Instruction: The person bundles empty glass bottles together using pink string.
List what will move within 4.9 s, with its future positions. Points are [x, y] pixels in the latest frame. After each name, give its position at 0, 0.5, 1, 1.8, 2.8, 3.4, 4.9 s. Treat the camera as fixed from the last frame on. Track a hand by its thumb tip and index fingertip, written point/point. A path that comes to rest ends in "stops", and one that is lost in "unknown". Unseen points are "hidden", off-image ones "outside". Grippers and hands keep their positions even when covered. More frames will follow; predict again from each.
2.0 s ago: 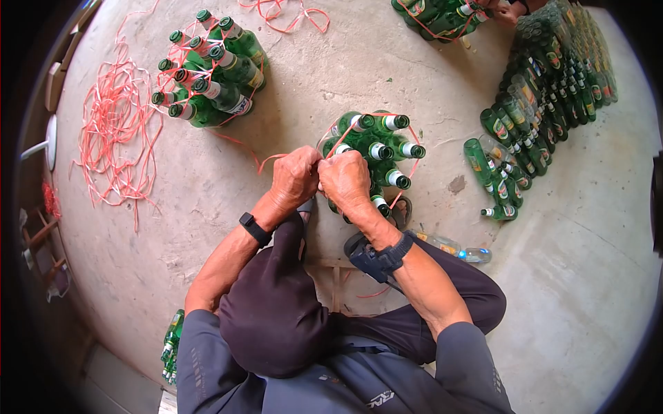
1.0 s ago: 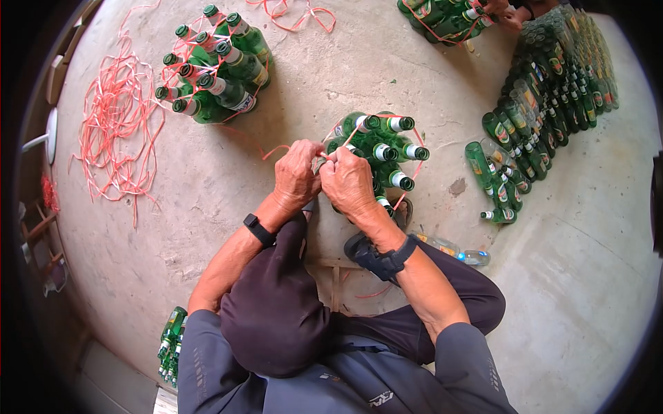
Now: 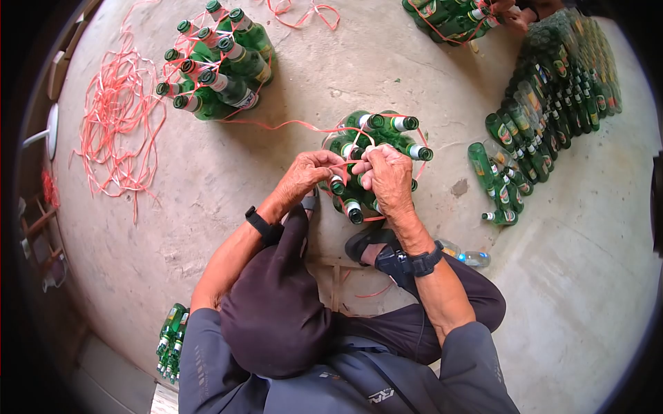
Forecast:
pink plastic string: [349, 161] [354, 164] [351, 174] [355, 178] [347, 182] [350, 182] [348, 199]
left hand: [334, 173]/[342, 168] [338, 172]/[341, 176] [341, 172]/[341, 179] [348, 185]/[339, 183] [343, 194]/[356, 179] [345, 194]/[352, 182] [341, 192]/[323, 190]
right hand: [371, 150]/[361, 159] [381, 155]/[372, 165] [358, 192]/[352, 205] [366, 194]/[368, 207] [363, 202]/[364, 209] [370, 205]/[372, 210] [355, 220]/[354, 228]

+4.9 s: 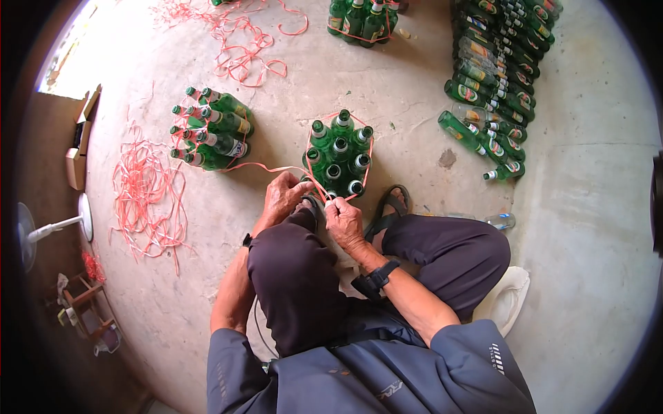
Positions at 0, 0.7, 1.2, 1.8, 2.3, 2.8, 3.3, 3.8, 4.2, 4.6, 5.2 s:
pink plastic string: [318, 188] [319, 197] [320, 197] [316, 200] [317, 199] [318, 203] [318, 199] [319, 199] [320, 197] stops
left hand: [310, 184]/[299, 189] [316, 199]/[322, 201] [318, 199]/[318, 201] [319, 199]/[320, 202] [322, 200]/[320, 205] [322, 201]/[320, 204] [322, 200]/[322, 205] [319, 222]/[319, 222] [319, 214]/[315, 218] [318, 212]/[316, 216] [319, 204]/[322, 201]
right hand: [328, 202]/[331, 210] [325, 207]/[321, 216] [322, 209]/[325, 221] [322, 233]/[322, 229] [333, 187]/[336, 192] [333, 197]/[331, 196] [330, 193]/[334, 192] [327, 194]/[336, 191] [322, 192]/[327, 193] [320, 190]/[324, 192] [329, 184]/[329, 178]

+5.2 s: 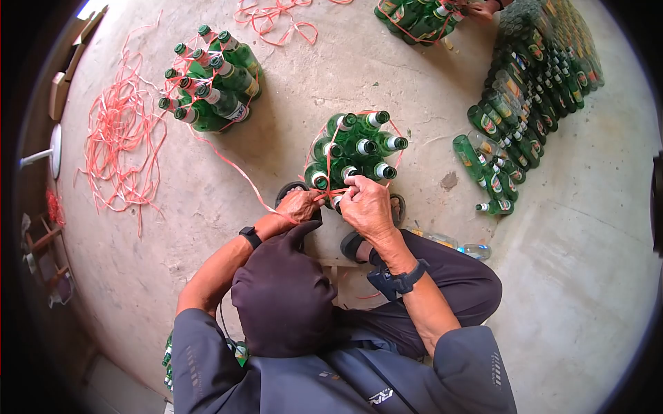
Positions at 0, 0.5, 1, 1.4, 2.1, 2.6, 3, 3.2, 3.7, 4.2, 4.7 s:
pink plastic string: [328, 193] [329, 192] [328, 193] [328, 192] [327, 191] [328, 192] [328, 196] [330, 196] [334, 201] [336, 205] [337, 210]
left hand: [320, 201]/[323, 198] [325, 207]/[329, 206] [320, 203]/[312, 211] [317, 202]/[313, 212] [315, 204]/[312, 212] [305, 204]/[302, 214] [312, 208]/[312, 222] [316, 207]/[314, 224] [329, 231]/[317, 239] [327, 242]/[317, 249] [316, 237]/[319, 243]
right hand: [348, 191]/[350, 184] [356, 176]/[356, 180] [361, 169]/[360, 176] [366, 172]/[361, 181] [364, 170]/[363, 177] [364, 168]/[361, 173] [353, 181]/[355, 172] [352, 181]/[355, 170] [353, 180]/[363, 177] [326, 215]/[326, 220] [330, 212]/[331, 215]

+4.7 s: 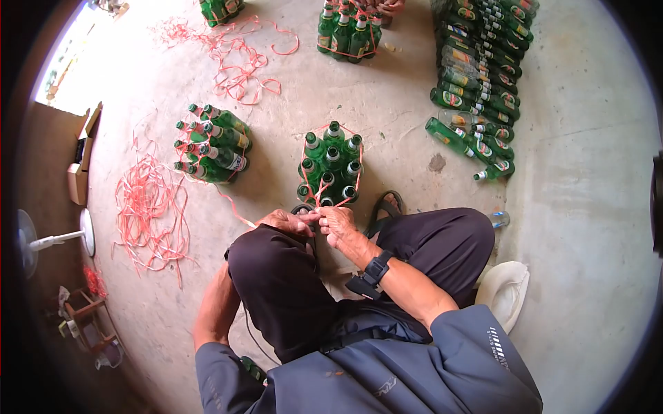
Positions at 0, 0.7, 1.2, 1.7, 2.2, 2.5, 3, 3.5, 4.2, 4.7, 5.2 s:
pink plastic string: [317, 204] [318, 207] [320, 206] [325, 209] [332, 206] [334, 204] [336, 204] [336, 208] [332, 208] [339, 200] [339, 200]
left hand: [302, 226]/[308, 233] [227, 209]/[221, 198] [314, 195]/[330, 168] [316, 191]/[328, 168] [316, 194]/[327, 171] [316, 193]/[327, 169] [325, 187]/[333, 173] [339, 200]/[338, 201] [335, 198]/[334, 197] [329, 186]/[331, 184] [333, 190]/[332, 187]
right hand: [316, 209]/[317, 212] [315, 214]/[317, 218] [314, 211]/[316, 217] [327, 203]/[330, 212] [336, 197]/[335, 203] [343, 202]/[346, 206] [345, 204]/[344, 205] [342, 202]/[338, 204] [334, 203]/[335, 212] [340, 202]/[339, 210] [341, 197]/[338, 204]

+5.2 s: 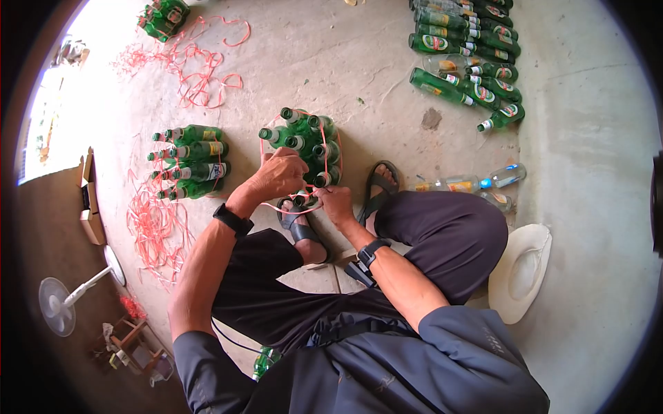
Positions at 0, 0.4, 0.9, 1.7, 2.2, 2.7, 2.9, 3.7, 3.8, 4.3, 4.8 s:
left hand: [298, 188]/[297, 184] [291, 181]/[286, 180] [285, 183]/[282, 181] [287, 170]/[283, 172] [288, 166]/[284, 169] [290, 160]/[285, 163] [291, 156]/[284, 162] [285, 164]/[284, 170] [289, 161]/[286, 165] [286, 163]/[284, 167] [288, 165]/[295, 165]
right hand: [316, 188]/[315, 195] [309, 195]/[311, 200] [317, 191]/[319, 197] [317, 194]/[322, 201] [317, 196]/[319, 201] [318, 196]/[320, 201] [310, 193]/[321, 204] [313, 190]/[324, 200] [313, 193]/[323, 202] [315, 190]/[319, 192] [308, 172]/[313, 171]

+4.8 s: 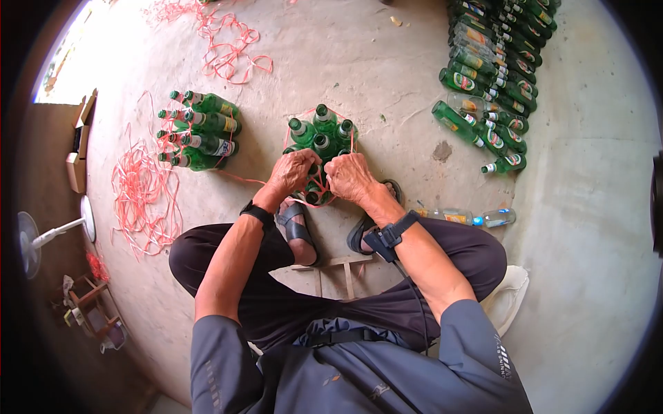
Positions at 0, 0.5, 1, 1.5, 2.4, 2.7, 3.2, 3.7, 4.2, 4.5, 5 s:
pink plastic string: [321, 186] [326, 182] [332, 183] [343, 183] [346, 175] [346, 173] [341, 172] [337, 173] [337, 172] stops
left hand: [311, 162]/[316, 163] [315, 166]/[317, 164] [319, 186]/[332, 178] [322, 185]/[338, 174] [334, 175]/[347, 170] [338, 174]/[347, 169] [339, 175]/[336, 174] [330, 177]/[327, 173] [326, 167]/[319, 166] [328, 156]/[329, 152] [318, 147]/[321, 145]
right hand: [329, 173]/[334, 174] [332, 163]/[336, 163] [333, 164]/[340, 159] [345, 163]/[352, 159] [346, 170]/[348, 171] [347, 172]/[343, 173] [340, 170]/[341, 171] [341, 171]/[345, 175] [344, 174]/[344, 177] [344, 173]/[343, 176] [342, 174]/[339, 174]

